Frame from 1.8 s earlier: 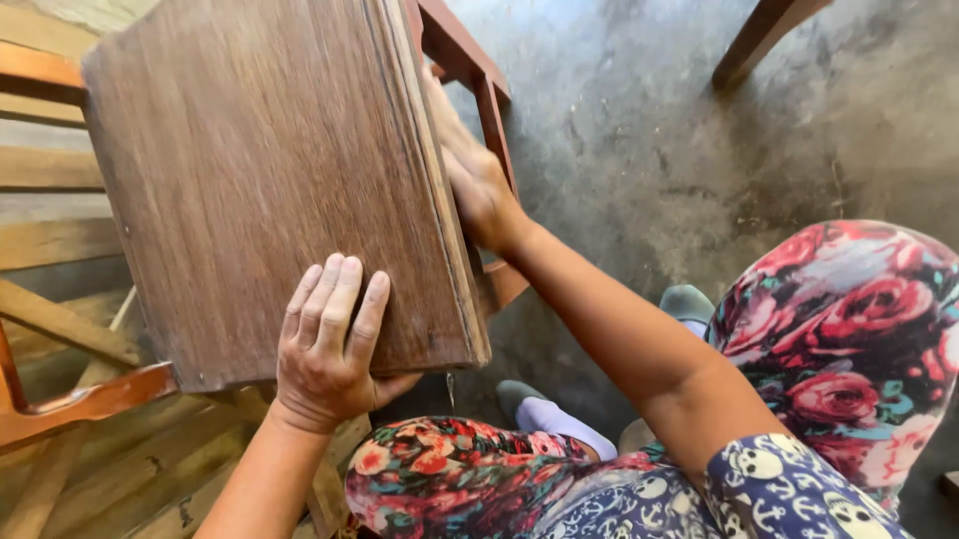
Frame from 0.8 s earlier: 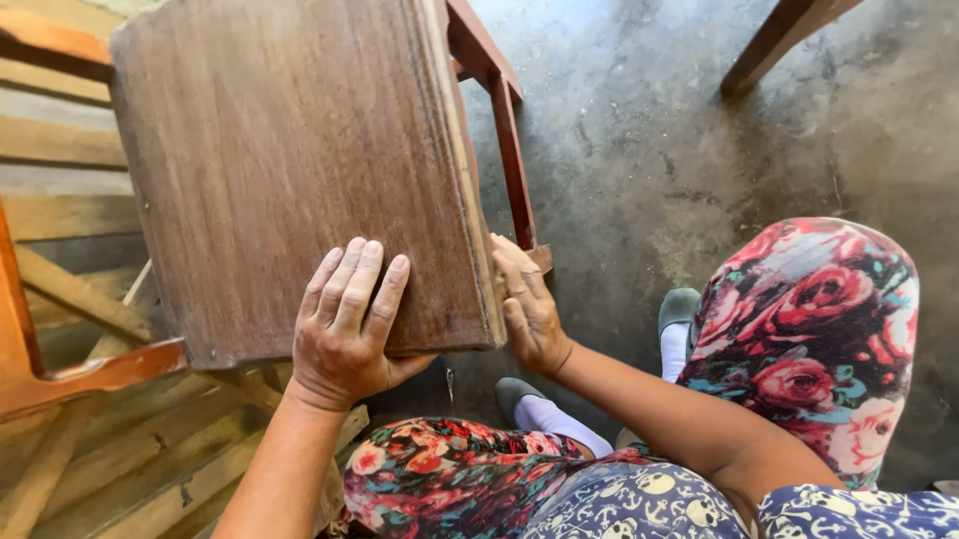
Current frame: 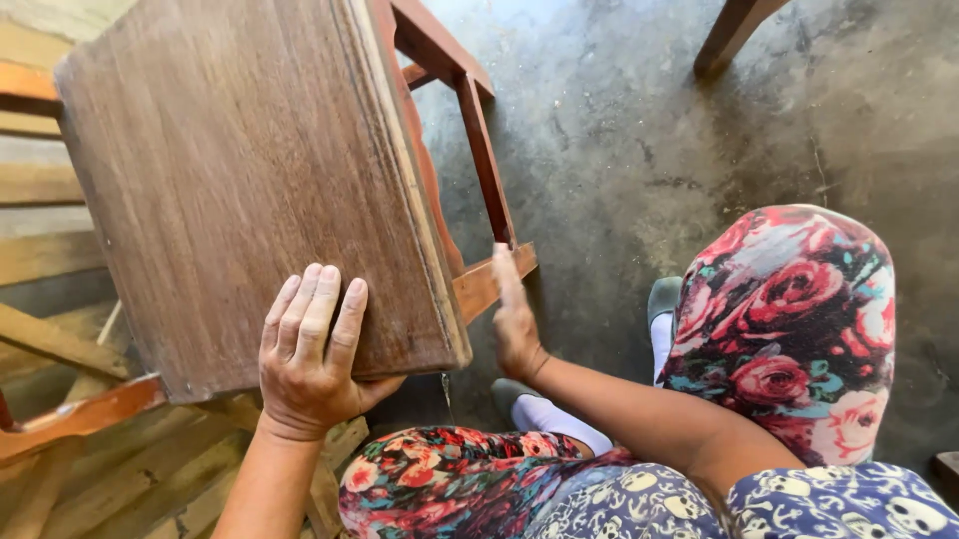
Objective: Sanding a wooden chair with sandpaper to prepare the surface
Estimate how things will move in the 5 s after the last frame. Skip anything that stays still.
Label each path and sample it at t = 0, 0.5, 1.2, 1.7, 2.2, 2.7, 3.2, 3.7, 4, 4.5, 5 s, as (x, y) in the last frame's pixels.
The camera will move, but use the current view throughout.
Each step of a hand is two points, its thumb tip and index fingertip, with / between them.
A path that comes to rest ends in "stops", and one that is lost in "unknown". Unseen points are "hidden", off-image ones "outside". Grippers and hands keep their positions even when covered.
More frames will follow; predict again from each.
wooden chair: (262, 195) (261, 178) (263, 175) (262, 172) (285, 179) (263, 244) (264, 241) (279, 199) (272, 190) stops
folded piece of sandpaper: hidden hidden hidden hidden hidden (535, 244) (509, 118) hidden hidden hidden hidden
left hand: (416, 357)/(361, 278) (407, 338)/(358, 273) (408, 341)/(358, 273) (411, 345)/(363, 278) (419, 332)/(372, 251) (427, 353)/(368, 274) (422, 359)/(367, 280) (401, 373)/(354, 292) (390, 366)/(350, 295) (348, 322)/(358, 310) (348, 317)/(356, 307)
right hand: (498, 325)/(490, 257) (499, 300)/(493, 246) (508, 281)/(499, 241) (523, 264)/(524, 242) (519, 259)/(517, 245) (533, 247)/(534, 239) (534, 114)/(525, 125) (530, 262)/(497, 243) (525, 261)/(498, 242) (547, 278)/(517, 278) (538, 276)/(515, 271)

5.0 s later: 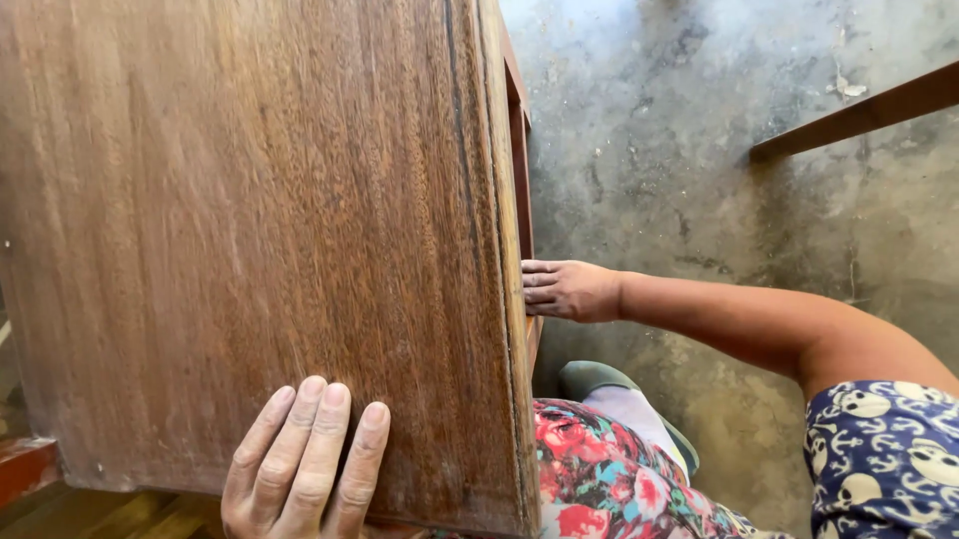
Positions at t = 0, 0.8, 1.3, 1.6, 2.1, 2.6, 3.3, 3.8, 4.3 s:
left hand: (366, 417)/(384, 412) (398, 450)/(383, 394) (387, 424)/(398, 396) (431, 478)/(396, 396) (407, 444)/(396, 396) (432, 477)/(396, 395) (427, 470)/(388, 395) (414, 473)/(383, 403) (422, 475)/(388, 403)
right hand: (549, 318)/(523, 310) (528, 194)/(506, 170) (514, 253)/(494, 235) (503, 219)/(488, 200) (523, 202)/(514, 182) (529, 256)/(516, 246) (536, 184)/(516, 161) (530, 165)/(494, 132) (535, 145)/(497, 124)

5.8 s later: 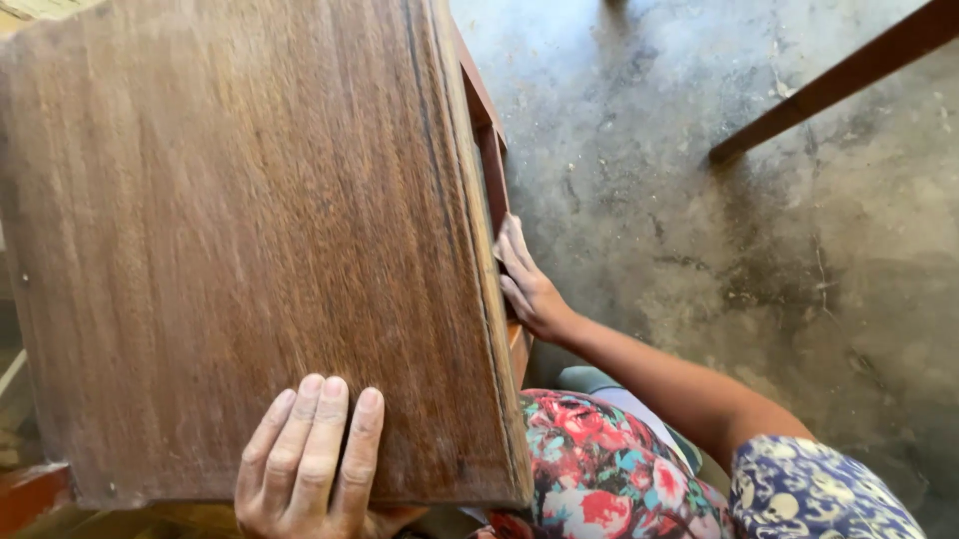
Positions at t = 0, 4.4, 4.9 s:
wooden chair: (262, 255) (298, 242) (300, 247)
folded piece of sandpaper: (501, 247) (549, 285) (554, 284)
left hand: (439, 480)/(374, 396) (380, 457)/(381, 440) (386, 462)/(386, 446)
right hand: (501, 269)/(501, 222) (565, 310)/(531, 292) (581, 310)/(549, 284)

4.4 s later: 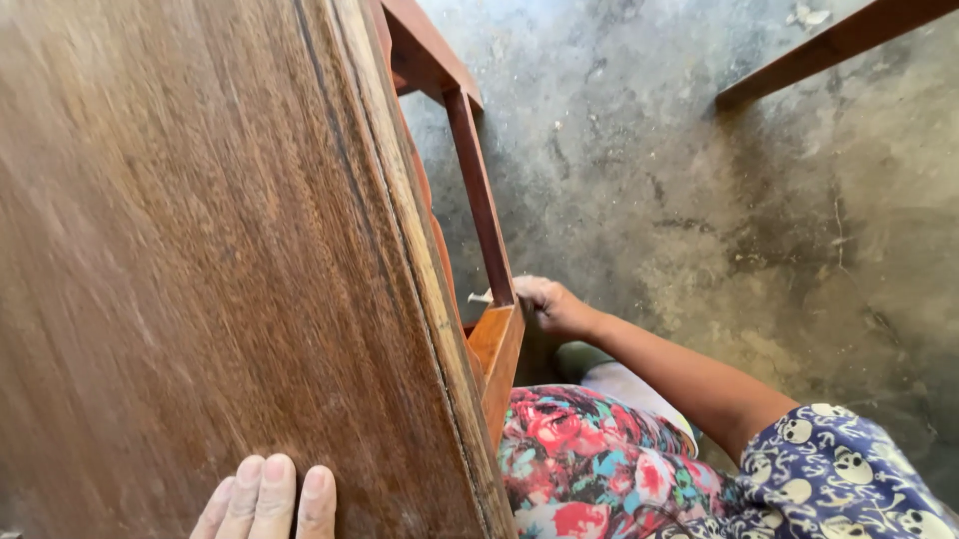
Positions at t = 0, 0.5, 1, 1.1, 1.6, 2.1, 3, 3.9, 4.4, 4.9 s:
wooden chair: (225, 277) (227, 282) (202, 279) (190, 276) (185, 290) (99, 365) (295, 222) (211, 194) (37, 532) (116, 437)
folded piece of sandpaper: (517, 289) (523, 287) (538, 263) (519, 274) (523, 257) (530, 235) hidden (791, 2) outside hidden
left hand: (329, 489)/(327, 475) (335, 494)/(331, 481) (329, 491)/(326, 476) (328, 490)/(326, 472) (338, 487)/(336, 473) outside/(296, 506) outside/(216, 529) (79, 484)/(69, 414) outside (392, 514)/outside
right hand: (534, 313)/(499, 296) (551, 312)/(517, 287) (552, 275)/(556, 273) (532, 291)/(534, 283) (448, 134)/(448, 116) (544, 234)/(525, 215) outside outside outside (556, 530)/(345, 537)

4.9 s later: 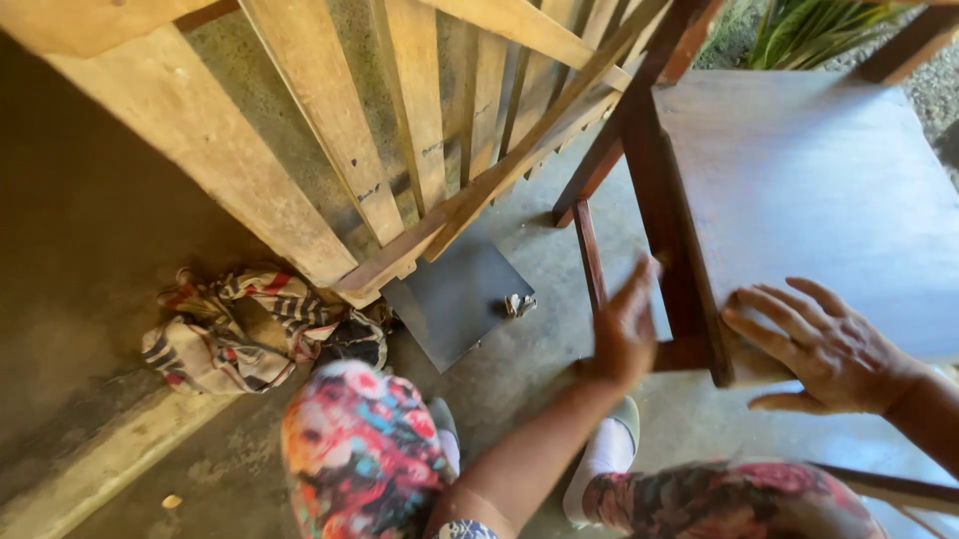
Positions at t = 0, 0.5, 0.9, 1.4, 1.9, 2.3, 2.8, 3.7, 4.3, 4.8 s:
wooden chair: (794, 217) (773, 218) (785, 236) (774, 218) (765, 208) (770, 206) (806, 270) hidden hidden hidden
left hand: (646, 327)/(657, 268) (654, 148)/(646, 105) (642, 131)/(640, 95) (648, 144)/(643, 97) (650, 165)/(643, 122) (649, 270)/(644, 216) (682, 398)/(671, 345) (636, 376)/(626, 349) (600, 342)/(595, 339) (587, 352)/(583, 345)
right hand: (750, 405)/(731, 310) (771, 394)/(745, 362) (766, 407)/(756, 398) (769, 394)/(745, 376) (750, 397)/(734, 348) (727, 378)/(704, 310) (751, 376)/(747, 288) unknown

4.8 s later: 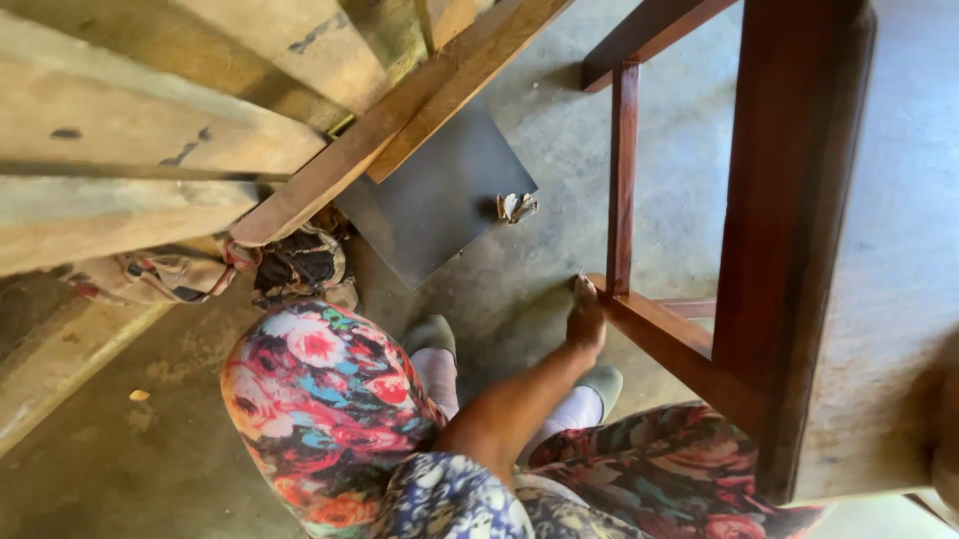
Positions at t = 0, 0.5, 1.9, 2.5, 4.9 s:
wooden chair: hidden (887, 231) (921, 296) (917, 294) outside
left hand: (590, 291)/(585, 279) (660, 367)/(638, 322) (700, 440)/(679, 371) (708, 445)/(713, 394) (681, 440)/(692, 392)

